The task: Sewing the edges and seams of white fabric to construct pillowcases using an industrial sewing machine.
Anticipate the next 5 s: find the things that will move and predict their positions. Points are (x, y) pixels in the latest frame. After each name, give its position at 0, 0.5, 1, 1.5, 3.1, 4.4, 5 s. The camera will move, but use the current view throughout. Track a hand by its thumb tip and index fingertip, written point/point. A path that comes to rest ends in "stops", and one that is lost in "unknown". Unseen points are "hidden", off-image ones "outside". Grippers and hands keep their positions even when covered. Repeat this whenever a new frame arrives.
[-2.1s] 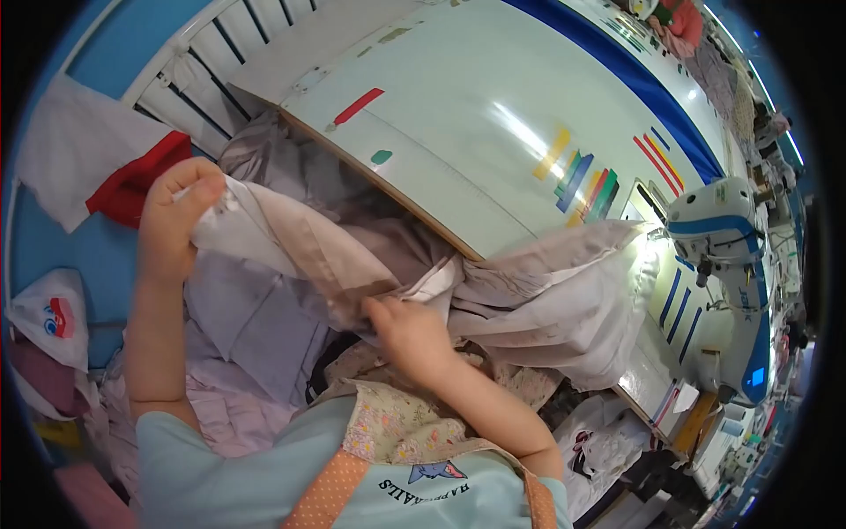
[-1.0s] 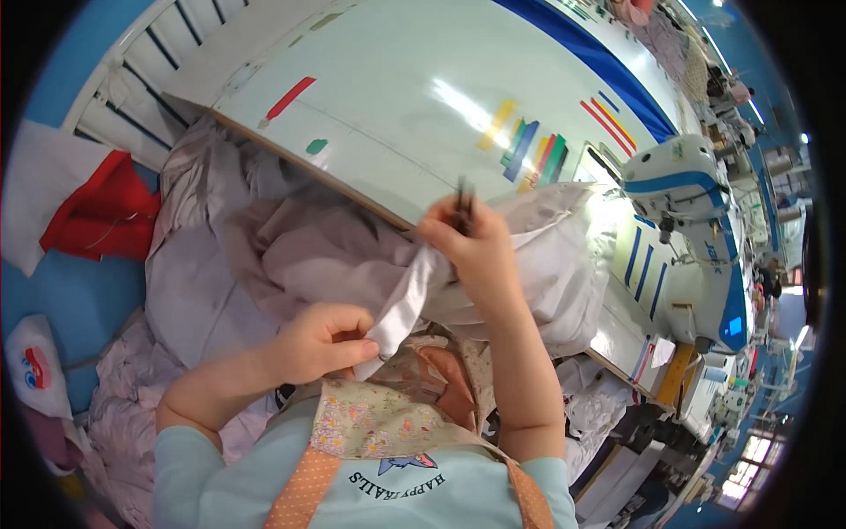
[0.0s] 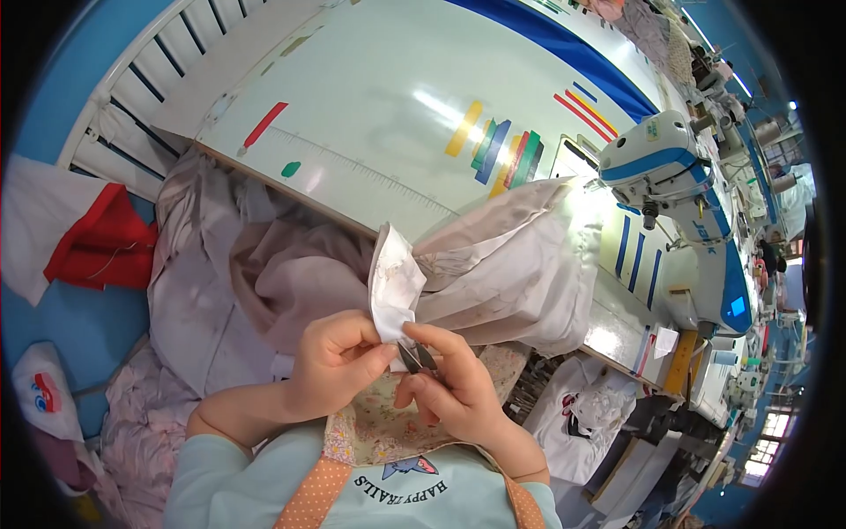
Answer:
left hand: (391, 350)/(396, 348) (392, 352)/(389, 351) (387, 350)/(385, 352) (387, 354)/(387, 353) (376, 354)/(384, 350) (368, 349)/(374, 349) (369, 355)/(371, 359)
right hand: (414, 381)/(407, 327) (412, 374)/(403, 331) (414, 382)/(407, 330) (413, 384)/(401, 333) (412, 389)/(401, 335) (401, 381)/(389, 332) (409, 365)/(400, 322)

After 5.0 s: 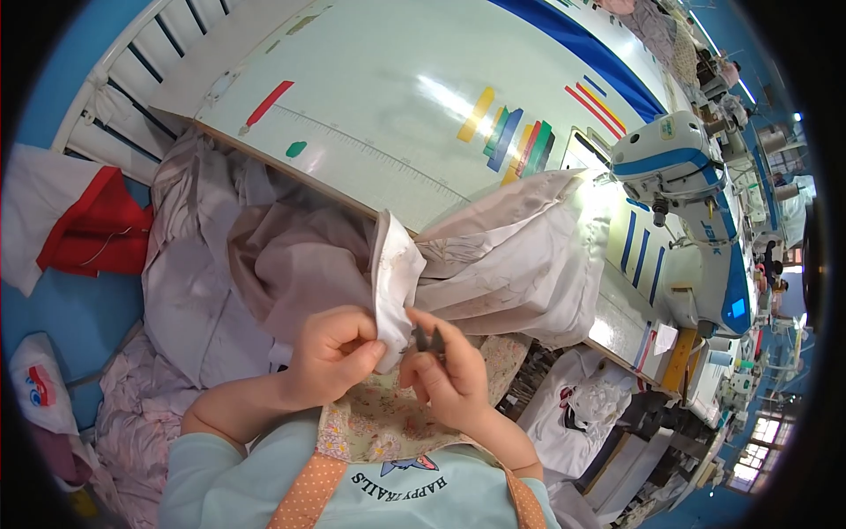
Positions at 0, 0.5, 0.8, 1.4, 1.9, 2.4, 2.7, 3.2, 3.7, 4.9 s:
pale white satin pillowcase: (400, 264) (385, 259) (395, 267) (414, 270) (504, 256) (494, 225) (484, 205) (520, 226) (511, 230) (500, 238)
black thread snips: (430, 346) (395, 321) (415, 333) (397, 396) (609, 290) (638, 296) (608, 286) hidden hidden hidden
left hand: (375, 345)/(378, 349) (371, 357)/(368, 357) (365, 347)/(382, 328) (233, 220)/(239, 208) (400, 285)/(403, 235) (432, 69)/(418, 74) (484, 48)/(474, 41) (566, 179)/(583, 166) (575, 166)/(586, 157) (554, 173)/(533, 167)
right hand: (417, 356)/(409, 311) (418, 316)/(397, 296) (420, 338)/(413, 321) (425, 386)/(404, 370) (600, 276)/(600, 276) (630, 291)/(636, 288) (605, 276)/(609, 270) (752, 335)/(748, 340) (732, 356)/(731, 349) (744, 337)/(737, 333)

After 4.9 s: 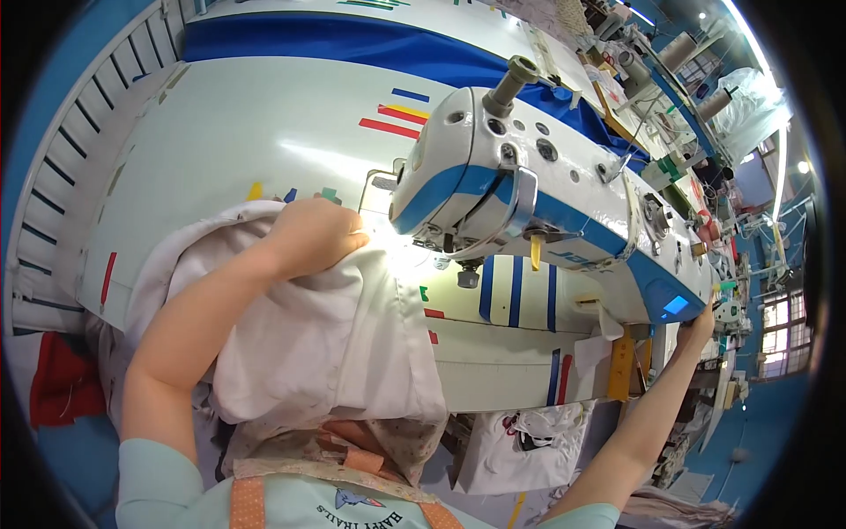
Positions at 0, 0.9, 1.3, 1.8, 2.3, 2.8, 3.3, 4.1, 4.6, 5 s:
pale white satin pillowcase: (317, 337) (303, 368) (299, 382) (297, 425) (259, 410) (240, 414) (247, 408) (259, 413) (264, 416) (264, 418)
black thread snips: hidden hidden hidden (697, 330) (343, 398) (324, 452) (336, 447) (352, 467) (335, 475) (335, 475)
left hand: (361, 238)/(337, 241) (317, 307)/(295, 310) (306, 345)/(280, 344) (294, 436)/(288, 435) (292, 443)/(288, 440) (277, 466)/(271, 465) (275, 469)/(275, 450) (312, 462)/(318, 464) stops
right hand: (710, 291)/(700, 288) (560, 347)/(566, 326) (718, 283)/(709, 285) (697, 318)/(690, 313) (356, 409)/(349, 387) (300, 459)/(296, 419) (317, 465)/(316, 459) (346, 479)/(337, 447) (333, 492)/(329, 451) (333, 492)/(328, 450)

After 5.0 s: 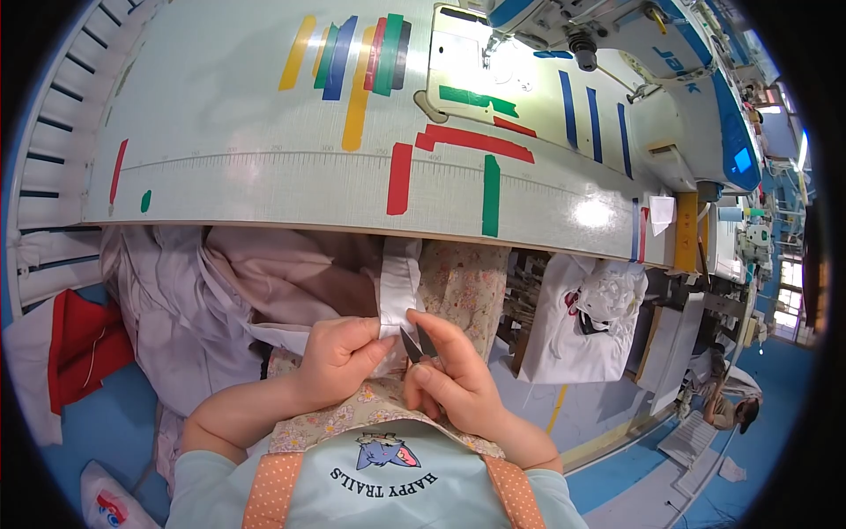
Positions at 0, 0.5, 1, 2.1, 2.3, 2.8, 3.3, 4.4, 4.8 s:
left hand: (386, 340)/(400, 331) (387, 339)/(384, 339) (382, 333)/(375, 342) (383, 342)/(388, 332) (382, 344)/(388, 330) (384, 345)/(388, 334) stops
right hand: (418, 373)/(409, 316) (409, 361)/(403, 309) (405, 361)/(399, 314) (410, 375)/(398, 324) stops

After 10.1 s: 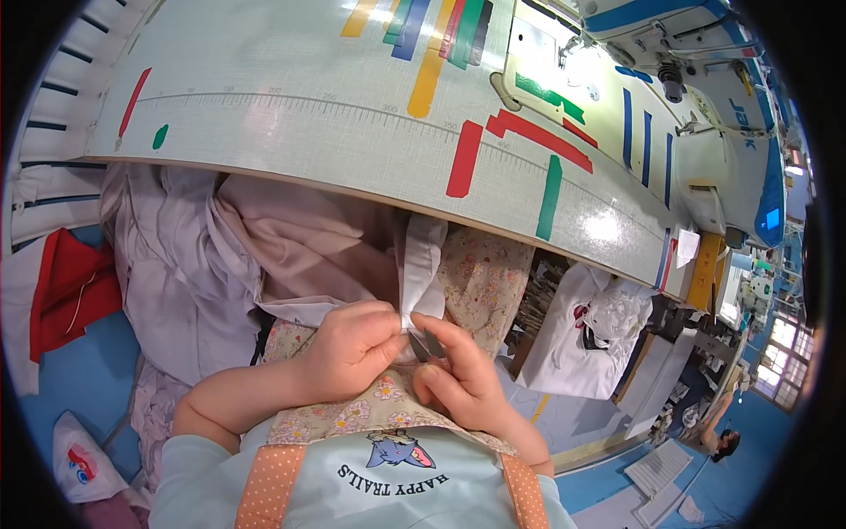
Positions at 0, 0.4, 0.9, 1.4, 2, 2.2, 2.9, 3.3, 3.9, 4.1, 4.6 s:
black thread snips: (428, 349) (427, 347) (423, 345) (425, 345) (481, 328) (428, 349) (425, 349) (421, 345) (466, 330) (446, 342) (426, 350)
right hand: (425, 371)/(414, 316) (421, 370)/(411, 317) (417, 355)/(417, 311) (418, 368)/(410, 314) (454, 349)/(472, 292) (427, 371)/(418, 317) (419, 376)/(409, 319) (416, 364)/(409, 312) (437, 346)/(446, 299) (434, 363)/(427, 311) (424, 375)/(413, 320)

